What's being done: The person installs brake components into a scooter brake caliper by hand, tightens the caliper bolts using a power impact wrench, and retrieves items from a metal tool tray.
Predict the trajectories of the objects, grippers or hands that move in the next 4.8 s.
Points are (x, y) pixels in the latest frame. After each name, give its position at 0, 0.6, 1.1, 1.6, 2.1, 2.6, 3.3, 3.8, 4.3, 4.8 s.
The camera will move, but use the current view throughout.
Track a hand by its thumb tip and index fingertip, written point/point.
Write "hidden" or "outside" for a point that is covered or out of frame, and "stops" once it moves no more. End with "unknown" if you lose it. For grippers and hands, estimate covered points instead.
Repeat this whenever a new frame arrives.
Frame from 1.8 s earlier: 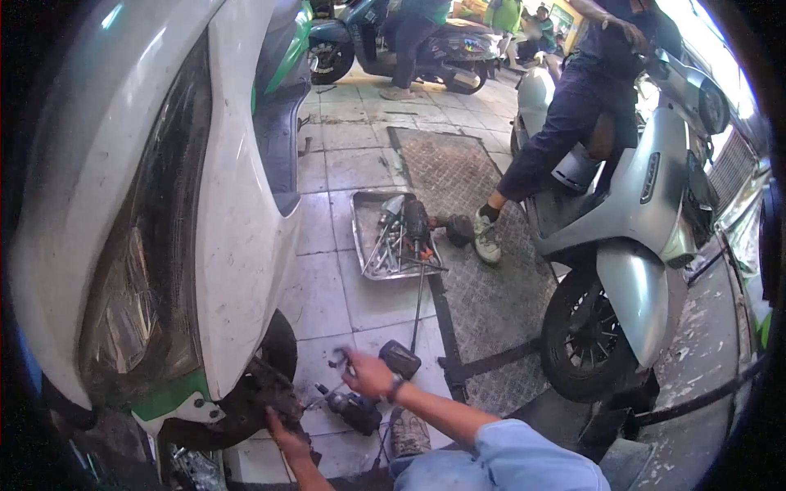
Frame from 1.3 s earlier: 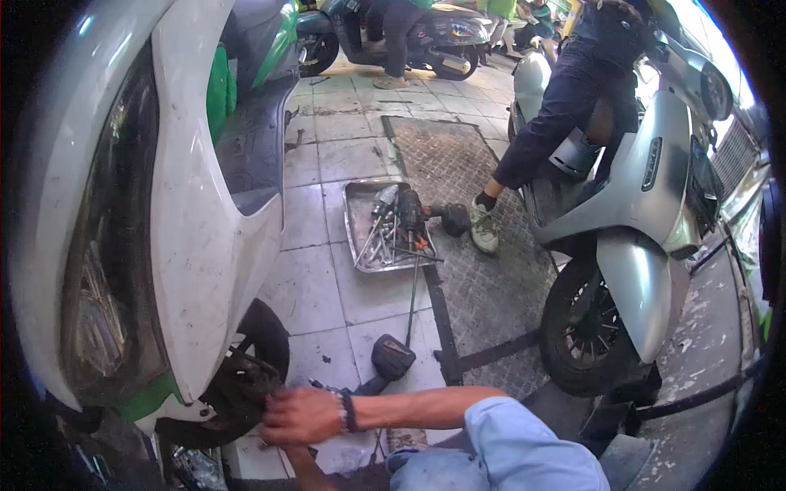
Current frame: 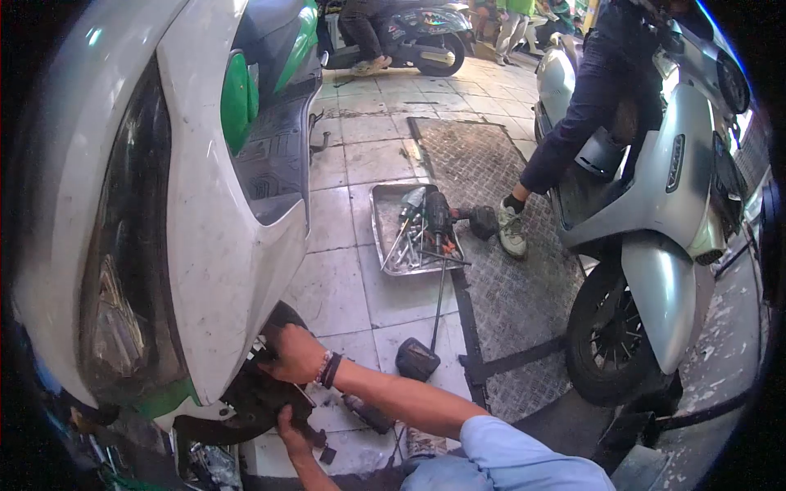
dark brake caliper: (273, 398) (287, 395) (286, 385) (271, 384) (280, 392) (280, 392) (283, 390) (280, 391) (287, 382) (296, 388)
silver hand wrench: (303, 393) (300, 394) (350, 398) (325, 394) (294, 387) (335, 383) (341, 420) (329, 406) (316, 391) hidden
left hand: (282, 408)/(285, 396) (285, 415)/(286, 399) (287, 400)/(296, 382) (298, 399)/(295, 388) (273, 407)/(280, 389) (263, 410)/(277, 384) (269, 407)/(281, 389) (300, 394)/(297, 383) (293, 394)/(288, 384) (275, 402)/(286, 381)
right hand: (265, 365)/(274, 347) (280, 349)/(282, 328) (376, 404)/(373, 391) (277, 445)/(263, 435) (260, 350)/(252, 332) (347, 342)/(343, 346) (364, 443)/(373, 436) (341, 417)/(337, 407) (317, 391)/(321, 387) (348, 411)/(329, 397)

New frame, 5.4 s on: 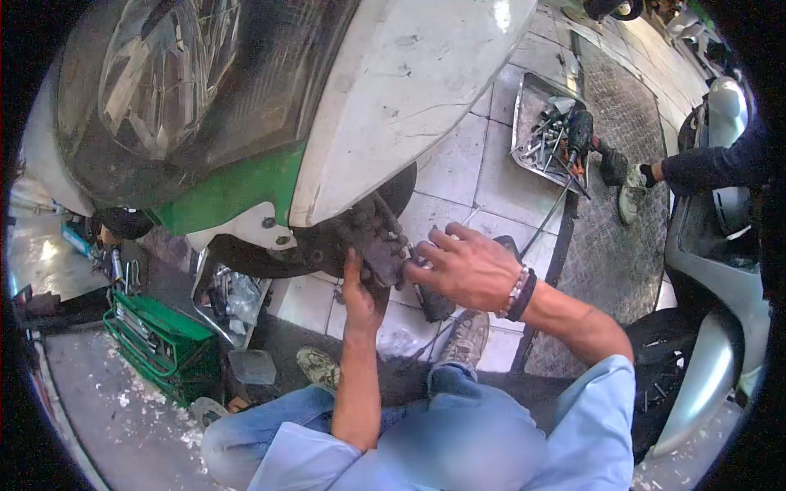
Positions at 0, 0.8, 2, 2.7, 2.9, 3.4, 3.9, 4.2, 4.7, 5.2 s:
dark brake caliper: (377, 243) (357, 238) (375, 246) (368, 249) (369, 248) (357, 244) (355, 249) stops
silver hand wrench: hidden (415, 268) hidden (432, 231) (439, 212) (428, 220) (408, 260) (405, 282) (410, 282) (417, 275)
left hand: (340, 250)/(373, 230) (341, 259)/(325, 236) (326, 252)/(342, 226) (320, 246)/(349, 222) (326, 247)/(350, 222) (323, 238)/(354, 215) (311, 250)/(338, 222) (318, 257)/(335, 227) (318, 262)/(347, 236) (317, 259)/(336, 230)
right hand: (435, 277)/(419, 262) (419, 281)/(441, 263) (442, 272)/(446, 264) (422, 292)/(413, 278) (421, 289)/(412, 278) (411, 285)/(411, 274) (410, 289)/(428, 249) (407, 289)/(429, 273) (408, 289)/(439, 271) (425, 278)/(450, 259)

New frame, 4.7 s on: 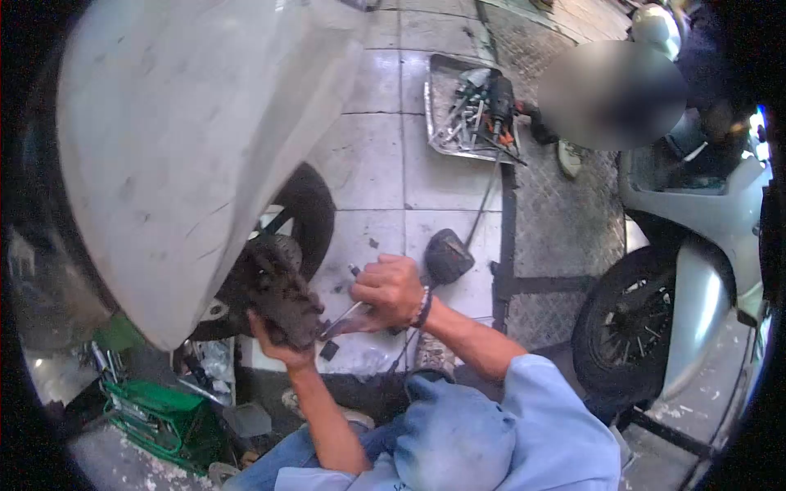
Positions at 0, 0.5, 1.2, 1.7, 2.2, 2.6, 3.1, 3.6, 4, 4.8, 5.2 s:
dark brake caliper: (286, 301) (285, 297) (313, 297) (324, 265) (314, 281) (314, 279) (314, 279) (310, 277) (319, 265) (305, 265) (304, 275)
silver hand wrench: (344, 317) (351, 307) (450, 134) hidden hidden hidden hidden hidden hidden hidden hidden
long dark-handled screwdriver: (397, 361) (397, 361) (397, 361) (402, 350) (486, 357) (418, 338) (388, 322) (386, 319) (385, 322) (363, 322) (377, 293)
left hand: (255, 319)/(275, 285) (252, 318)/(264, 282) (245, 315)/(281, 253) (251, 291)/(301, 225) (264, 287)/(305, 238) (264, 287)/(302, 235) (270, 285)/(302, 242) (245, 280)/(283, 230) (244, 279)/(293, 225) (250, 275)/(291, 228) (266, 304)/(281, 267)
right hand: (346, 324)/(370, 299) (360, 307)/(379, 282) (448, 140)/(463, 123) (390, 373)/(385, 369) (531, 352)/(506, 359) (459, 362)/(430, 326) (440, 346)/(404, 318) (389, 339)/(386, 320) (387, 332)/(375, 308) (376, 334)/(375, 336) (369, 290)/(372, 281)

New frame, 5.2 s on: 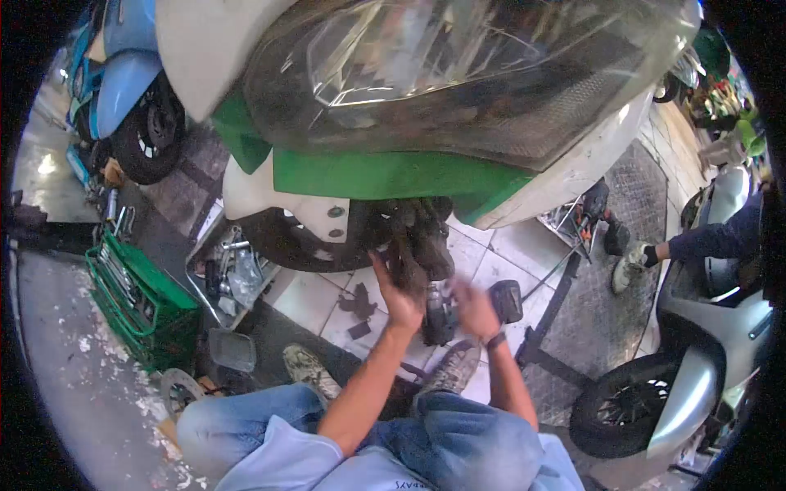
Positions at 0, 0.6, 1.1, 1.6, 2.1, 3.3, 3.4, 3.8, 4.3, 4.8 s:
dark brake caliper: (420, 249) (458, 226) (441, 213) (432, 228) hidden (389, 255) (383, 258) (390, 251) (400, 242) (411, 232)
long dark-handled screwdriver: (457, 298) (385, 360) (385, 360) (385, 360) (385, 360) (385, 360) (385, 360) (385, 360) (385, 360) hidden
left hand: (374, 254)/(398, 233) (411, 246)/(427, 241) (422, 239)/(418, 228) (393, 252)/(395, 244) (401, 243)/(416, 231) (378, 246)/(394, 241) (382, 244)/(400, 239) (383, 237)/(404, 230) (390, 226)/(414, 218) (395, 216)/(422, 206)
right hand: (449, 293)/(448, 289) (451, 233)/(490, 201) (428, 224)/(473, 198) (412, 222)/(464, 203) (403, 224)/(436, 200) (381, 251)/(393, 251) (375, 242)/(385, 241) (378, 234)/(381, 230) (391, 235)/(405, 223) (395, 220)/(407, 215)

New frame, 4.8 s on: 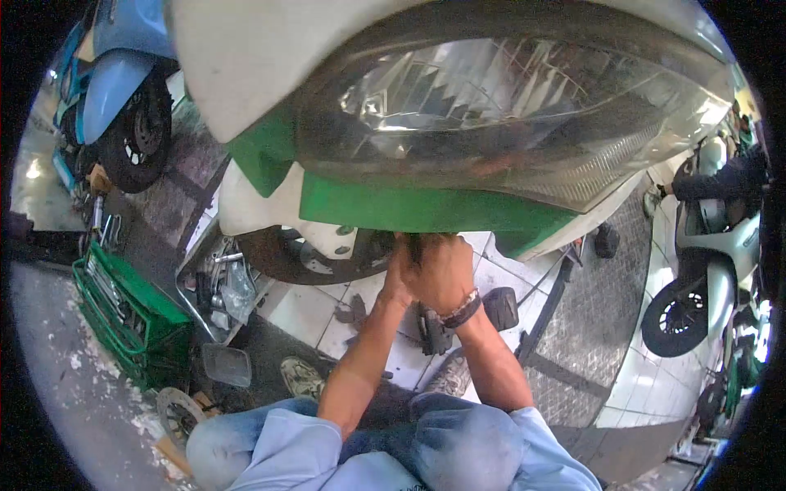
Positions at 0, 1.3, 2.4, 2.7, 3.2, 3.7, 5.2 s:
dark brake caliper: (415, 247) hidden (416, 269) (418, 260) (416, 264) (413, 259) (422, 264)
left hand: (396, 230)/(423, 219) (390, 241)/(416, 241) (393, 236)/(415, 234) (394, 238)/(417, 233) (394, 240)/(413, 227) (409, 244)/(421, 231) (390, 239)/(408, 240)
right hand: (403, 237)/(414, 231) (448, 252)/(448, 247) (434, 251)/(435, 239) (404, 258)/(415, 232) (404, 239)/(410, 226) (391, 245)/(397, 224) (437, 245)/(436, 235)

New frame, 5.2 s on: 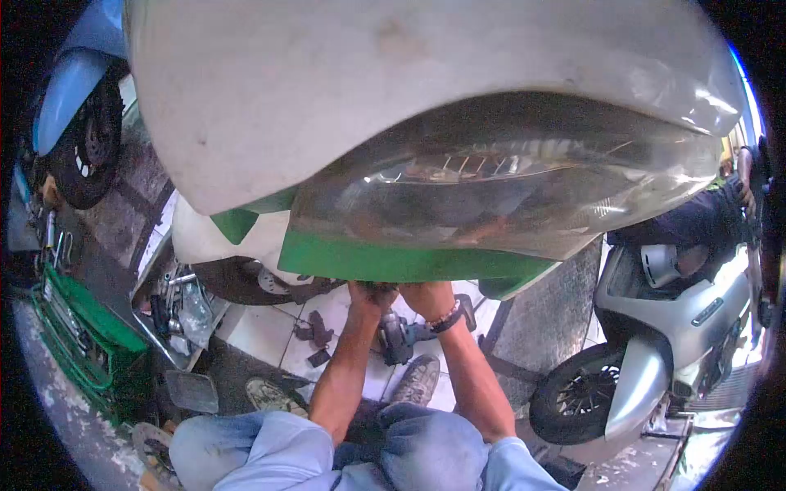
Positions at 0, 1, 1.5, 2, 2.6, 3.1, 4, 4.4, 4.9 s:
dark brake caliper: (383, 290) (372, 288) (367, 288) (367, 277) (364, 258) stops
black and red impact wrench: hidden hidden (547, 228) (547, 228) (547, 228) (541, 218) (513, 349) (504, 352) (518, 360)
metal socket extension bar: hidden hidden hidden hidden (533, 238) (515, 239) (494, 271) (495, 282) (548, 202)
left hand: (350, 265)/(368, 265) (343, 267)/(368, 255) (339, 276)/(367, 262) (343, 280)/(374, 265) (372, 295)/(387, 286) (384, 303)/(379, 308) (500, 256)/(506, 261) (509, 250)/(515, 261) (556, 205)/(555, 207)
right hand: (398, 271)/(397, 261) (359, 293)/(365, 273) (349, 306)/(359, 297) (347, 313)/(348, 309) (550, 260)/(558, 257) (546, 236)/(551, 223) (495, 362)/(502, 349) (485, 353)/(496, 339) (486, 366)/(497, 349)

